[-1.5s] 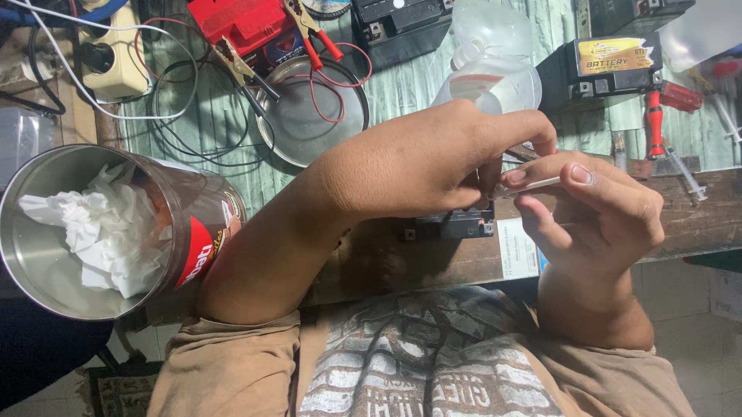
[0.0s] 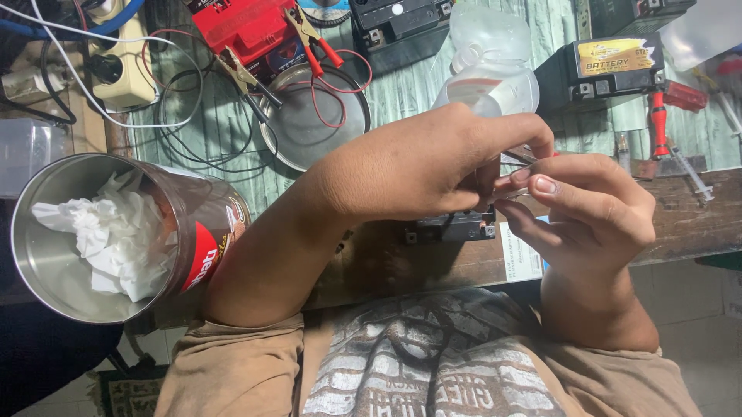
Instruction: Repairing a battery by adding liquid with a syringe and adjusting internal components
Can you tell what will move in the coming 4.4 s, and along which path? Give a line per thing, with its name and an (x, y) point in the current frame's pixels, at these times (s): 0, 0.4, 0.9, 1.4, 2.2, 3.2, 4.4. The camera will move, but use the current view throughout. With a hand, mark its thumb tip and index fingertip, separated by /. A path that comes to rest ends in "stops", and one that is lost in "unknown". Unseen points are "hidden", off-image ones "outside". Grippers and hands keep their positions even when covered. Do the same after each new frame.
small clear plastic syringe: (506, 196) (502, 197) (499, 198) (495, 199) (507, 199) (533, 43) (522, 39)
left hand: (484, 197)/(535, 166) (492, 199)/(534, 169) (492, 199)/(532, 171) (488, 203)/(533, 170) (504, 200)/(554, 162) (539, 58)/outside (529, 54)/(506, 22)
right hand: (496, 201)/(539, 183) (502, 200)/(532, 187) (500, 200)/(522, 191) (496, 198)/(516, 193) (504, 201)/(525, 192) (530, 35)/(544, 40) (518, 34)/(549, 36)

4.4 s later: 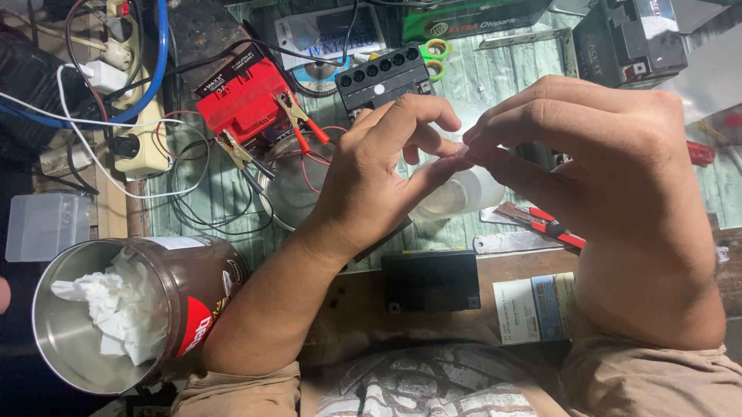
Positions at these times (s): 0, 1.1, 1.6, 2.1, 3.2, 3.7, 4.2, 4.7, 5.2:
right hand: (459, 147)/(487, 152) (471, 135)/(490, 154) (465, 135)/(491, 150) (469, 133)/(487, 148) (477, 140)/(504, 142) (473, 144)/(512, 142) (476, 143)/(532, 141) (485, 142)/(541, 140) (498, 133)/(540, 128)

